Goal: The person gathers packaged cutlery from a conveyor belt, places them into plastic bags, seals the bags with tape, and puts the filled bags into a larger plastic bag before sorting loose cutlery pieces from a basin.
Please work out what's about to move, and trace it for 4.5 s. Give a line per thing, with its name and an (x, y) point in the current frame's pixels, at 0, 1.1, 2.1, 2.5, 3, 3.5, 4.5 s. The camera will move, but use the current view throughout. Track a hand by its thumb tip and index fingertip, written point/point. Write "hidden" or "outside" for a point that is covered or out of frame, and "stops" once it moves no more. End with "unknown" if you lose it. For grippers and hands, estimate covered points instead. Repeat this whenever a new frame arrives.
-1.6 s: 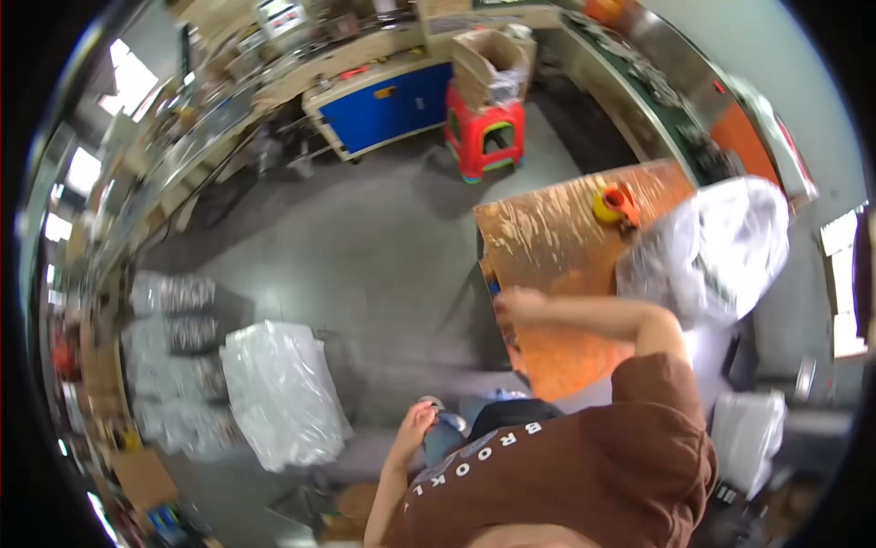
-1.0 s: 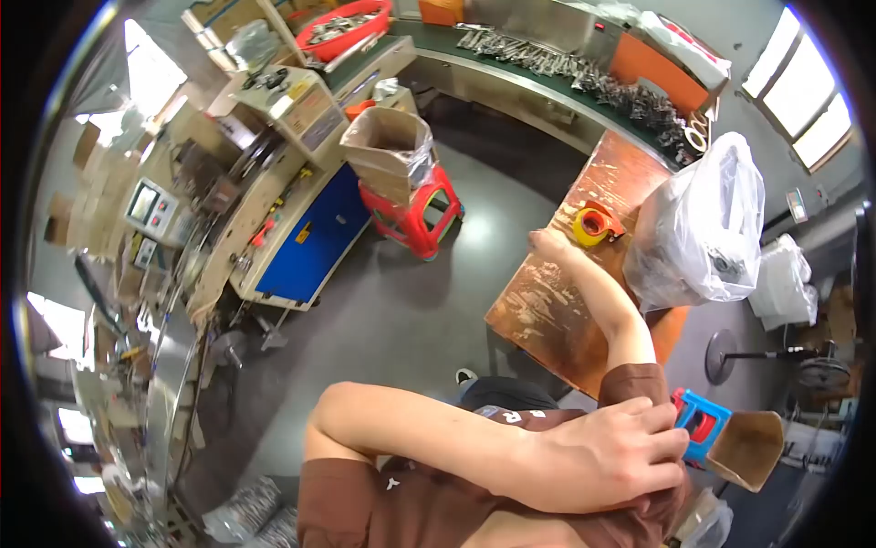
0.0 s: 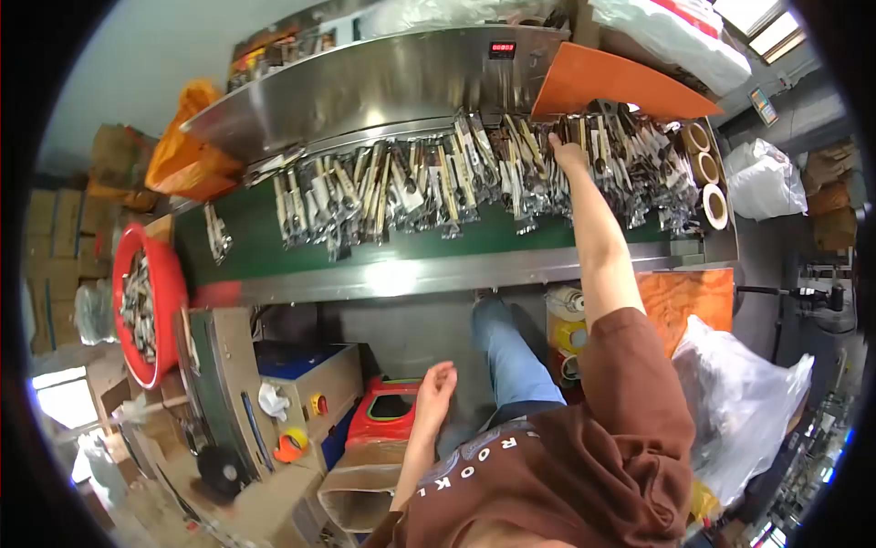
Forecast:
bundle of packaged cutlery: (418, 182) (349, 180) (370, 177) (457, 213) (435, 141) (332, 302) (383, 518)
left hand: (453, 374)/(450, 364) (263, 178)/(257, 161) (322, 188)/(299, 197) (435, 201)/(424, 213) (413, 121)/(417, 139) (339, 308)/(312, 308) (390, 502)/(380, 491)
right hand: (549, 136)/(566, 150) (482, 145)/(506, 161) (461, 143)/(502, 138) (483, 199)/(489, 217) (450, 114)/(456, 131) (348, 258)/(356, 248) (414, 518)/(408, 506)

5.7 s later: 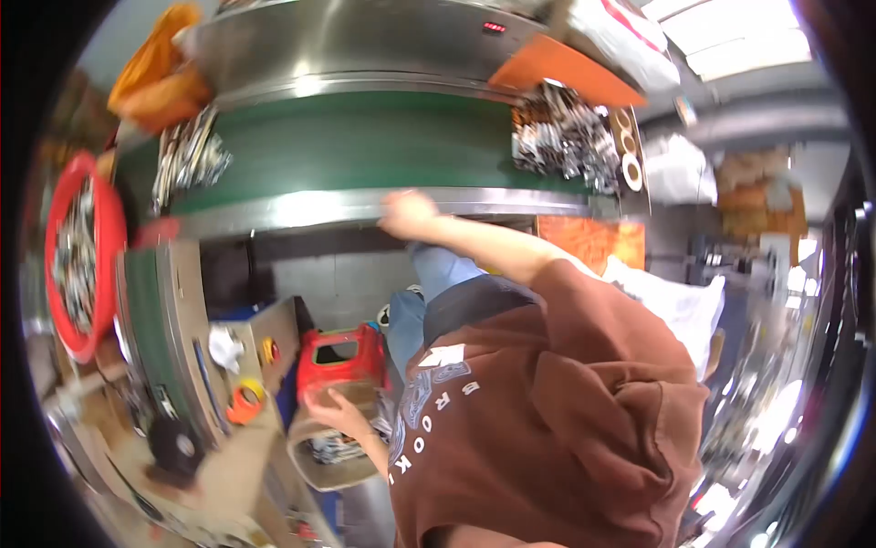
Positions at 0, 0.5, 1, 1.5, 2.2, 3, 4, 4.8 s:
bundle of packaged cutlery: (564, 137) (551, 137) (551, 151) (537, 148) (491, 160) (506, 147) (401, 134) (452, 142)
left hand: (328, 389)/(305, 392) (477, 126)/(468, 124) (553, 93)/(543, 93) (557, 114)/(514, 116) (492, 127)/(449, 110) (476, 100)/(437, 101) (392, 104)/(369, 111) (441, 111)/(410, 99)
right hand: (388, 221)/(393, 212) (580, 96)/(596, 97) (575, 115)/(608, 121) (561, 124)/(584, 121) (576, 112)/(574, 120) (568, 134)/(573, 136) (445, 114)/(458, 118) (530, 159)/(540, 154)

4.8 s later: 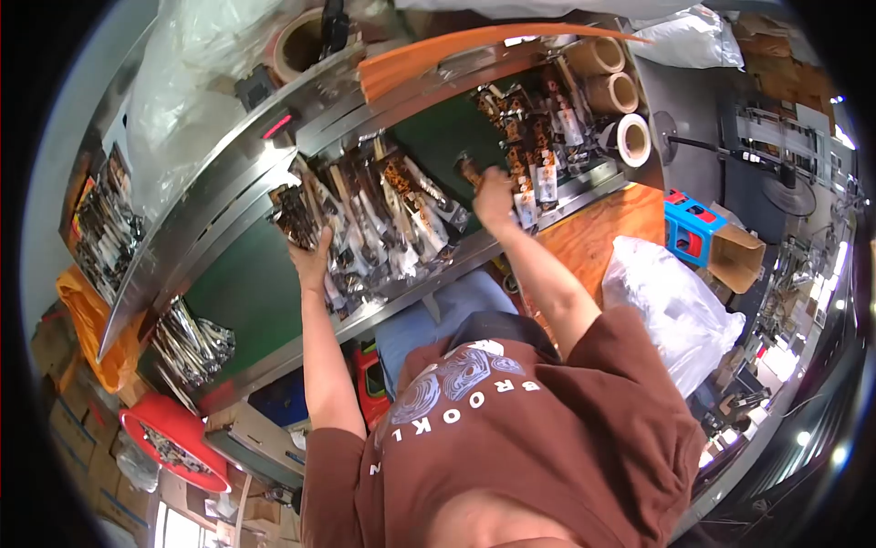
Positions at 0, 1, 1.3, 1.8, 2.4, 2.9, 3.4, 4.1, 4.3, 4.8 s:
bundle of packaged cutlery: (370, 222) (446, 171) (446, 172) (546, 153) stops
bundle of packaged cutlery: (192, 345) (192, 345) (192, 345) (244, 292) (251, 284) (269, 292) (297, 303) (388, 446) (406, 458) (417, 456)
left hand: (328, 230)/(290, 224) (405, 189)/(363, 187) (406, 190)/(353, 192) (285, 274)/(261, 273) (194, 339)/(178, 344) (244, 310)/(249, 289) (264, 320)/(283, 307) (413, 493)/(418, 478) (425, 499)/(430, 486) (447, 445)/(446, 435)
right hand: (479, 187)/(490, 175) (494, 121)/(513, 120) (465, 60)/(468, 53) (523, 195)/(528, 172) (258, 258)/(289, 227) (273, 273)/(278, 268) (255, 317)/(271, 307) (394, 487)/(399, 477) (412, 500)/(417, 491) (413, 480)/(427, 494)

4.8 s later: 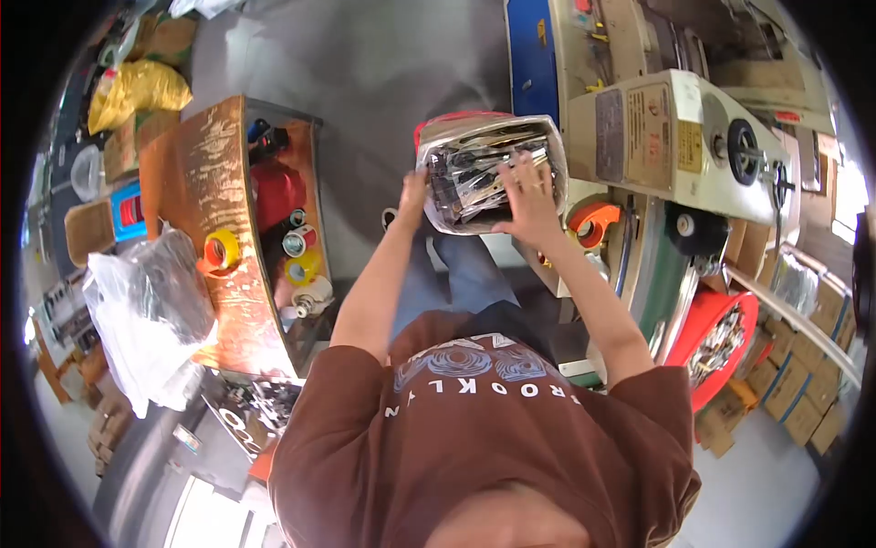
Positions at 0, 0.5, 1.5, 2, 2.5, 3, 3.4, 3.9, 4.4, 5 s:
small clear plastic bag: (490, 174) (486, 169) (229, 356) (234, 368) (260, 339) (246, 350) (243, 363) (244, 353) (139, 366) (133, 343)
orange tape dispenser with yellow tape: (219, 252) (219, 252) (219, 252) (180, 302) (250, 388) (195, 335) (212, 277) (204, 309) stops
left hand: (423, 171)/(421, 171) (474, 119)/(450, 86) (230, 380)/(227, 378) (224, 393)/(228, 385) (242, 362)/(245, 356) (244, 373)/(244, 370) (244, 395)/(249, 389) (240, 443)/(239, 428) (146, 439)/(159, 436) (138, 414)/(140, 408)
right hand: (499, 224)/(506, 163) (495, 194)/(502, 135) (170, 326)/(168, 319) (172, 341)/(175, 328) (258, 421)/(255, 407) (191, 354)/(189, 339) (227, 283)/(207, 275) (210, 370)/(219, 354) (133, 410)/(137, 391) (126, 367)/(128, 357)

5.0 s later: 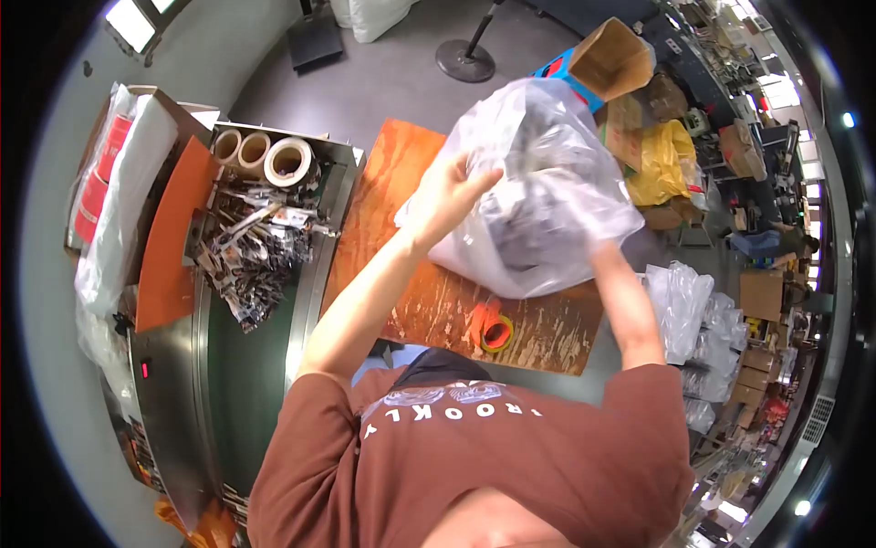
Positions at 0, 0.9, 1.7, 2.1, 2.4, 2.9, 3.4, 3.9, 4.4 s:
small clear plastic bag: hidden hidden (115, 227) (84, 352) (122, 407) (367, 523) (463, 525) (461, 522) (454, 520)
left hand: (496, 175)/(490, 162) (529, 164)/(525, 148) (173, 340)/(173, 331) (125, 383)/(124, 358) (173, 439)/(171, 430) outside (498, 541)/(496, 534) (493, 518)/(489, 509) (496, 464)/(498, 457)
right hand: (543, 174)/(539, 169) (441, 196)/(436, 182) (105, 209)/(113, 201) (91, 365)/(100, 356) (151, 431)/(156, 421) (317, 531)/(323, 518) (424, 536)/(423, 528) (436, 528)/(438, 524) (417, 508)/(414, 503)

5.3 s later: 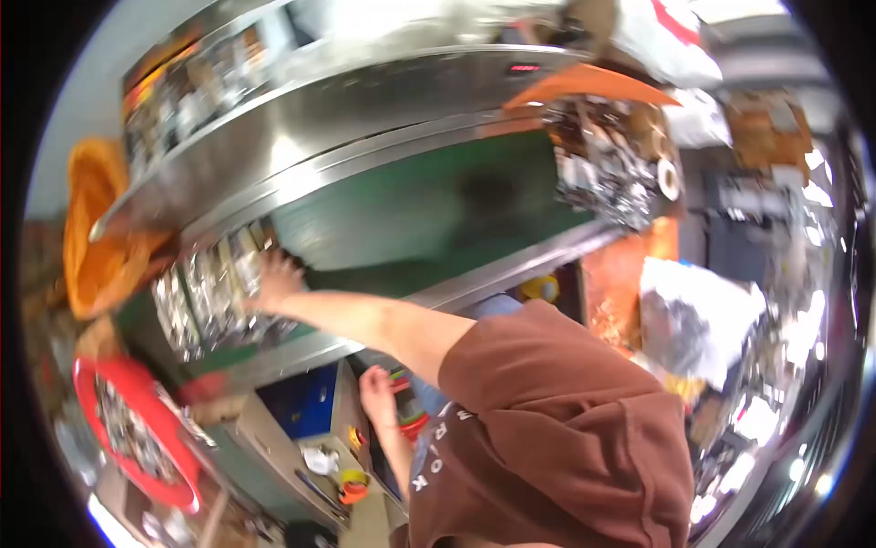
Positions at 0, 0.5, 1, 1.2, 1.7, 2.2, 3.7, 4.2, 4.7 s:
bundle of packaged cutlery: (602, 162) (602, 162) (587, 164) (566, 175) (490, 205) (497, 249) (440, 484) (428, 457) (428, 464)
left hand: (380, 371)/(380, 367) (446, 206)/(439, 205) (606, 157)/(598, 151) (579, 142)/(550, 140) (538, 155)/(507, 157) (523, 228)/(487, 227) (456, 543)/(447, 539) (459, 512)/(457, 519) (451, 497)/(451, 504)
right hand: (249, 304)/(269, 249) (648, 157)/(653, 147) (653, 151)/(653, 144) (616, 144)/(625, 154) (549, 180)/(543, 182) (536, 213)/(529, 206) (441, 533)/(432, 524) (442, 507)/(428, 498) (444, 499)/(440, 490)

